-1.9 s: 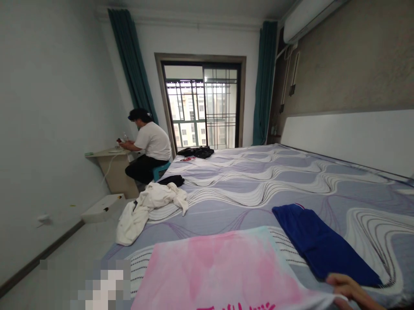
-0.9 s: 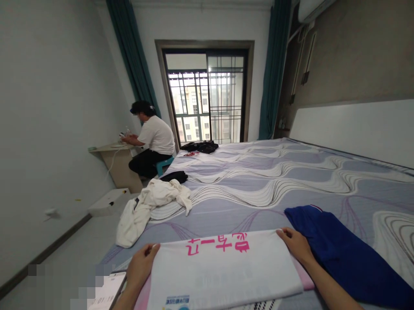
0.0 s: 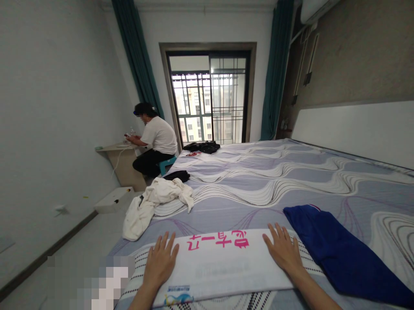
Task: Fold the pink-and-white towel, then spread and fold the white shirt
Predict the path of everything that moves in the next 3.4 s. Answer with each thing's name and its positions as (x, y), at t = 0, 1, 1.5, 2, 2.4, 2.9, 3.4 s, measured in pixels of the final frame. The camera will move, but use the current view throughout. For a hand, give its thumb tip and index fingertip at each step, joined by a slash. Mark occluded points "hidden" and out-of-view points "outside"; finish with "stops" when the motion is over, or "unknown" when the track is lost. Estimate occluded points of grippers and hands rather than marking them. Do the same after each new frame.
pink-and-white towel: (223, 264) (224, 267) (240, 262) (260, 256) (261, 254) (261, 256) (238, 275)
left hand: (175, 248)/(174, 234) outside/(135, 291) unknown
right hand: (266, 238)/(270, 226) outside/(165, 273) (200, 243)/(197, 243) (278, 269)/(281, 264) (279, 266)/(280, 262) (280, 269)/(281, 266) (267, 277)/(265, 275)

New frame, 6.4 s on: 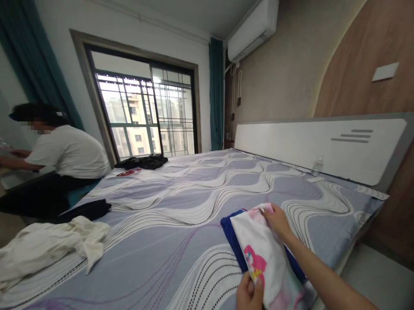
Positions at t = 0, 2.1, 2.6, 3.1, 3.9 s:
pink-and-white towel: (267, 257) (252, 264) (258, 256) (256, 253) (254, 250)
left hand: (262, 277)/(261, 273) outside unknown
right hand: (261, 208)/(261, 209) outside/(168, 306) (223, 233)/(231, 221) (233, 235)/(235, 222) (248, 243)/(251, 227)

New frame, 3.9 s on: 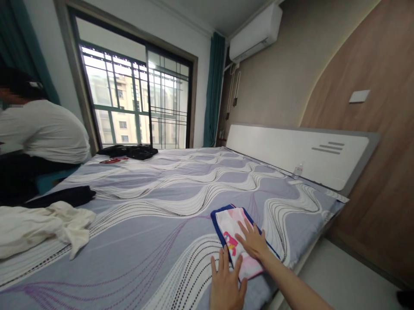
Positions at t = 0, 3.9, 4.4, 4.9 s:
pink-and-white towel: (241, 239) (245, 256) stops
white T-shirt with small chest logo: (49, 224) outside outside (152, 296)
left hand: (245, 279)/(241, 255) outside outside unknown
right hand: (235, 234)/(238, 221) (190, 269)/(191, 273) (204, 252)/(202, 253) unknown

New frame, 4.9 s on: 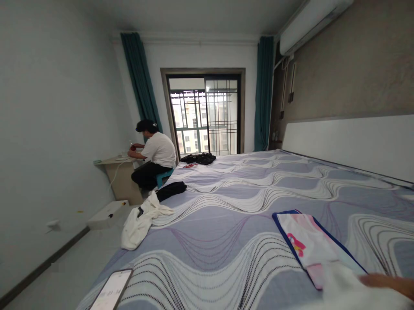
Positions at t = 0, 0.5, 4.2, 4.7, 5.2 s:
white T-shirt with small chest logo: (230, 261) (219, 243) (215, 276) (213, 248) (215, 249)

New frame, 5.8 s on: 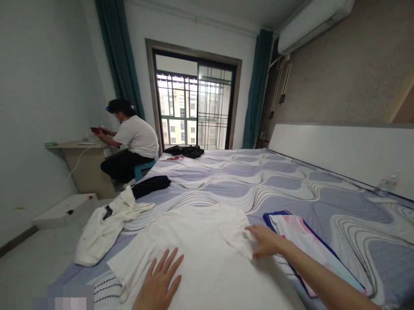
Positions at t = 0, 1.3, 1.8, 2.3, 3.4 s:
white T-shirt with small chest logo: (197, 261) (191, 257) (184, 260) (178, 259) (207, 268)
left hand: (179, 276)/(184, 256) (167, 266)/(169, 253) (123, 245)/(116, 250) (121, 228)/(116, 234) (136, 279)/(140, 273)
right hand: (257, 260)/(244, 229) (226, 236)/(226, 223) (226, 237)/(227, 224) (226, 236)/(227, 223) (186, 240)/(192, 236)

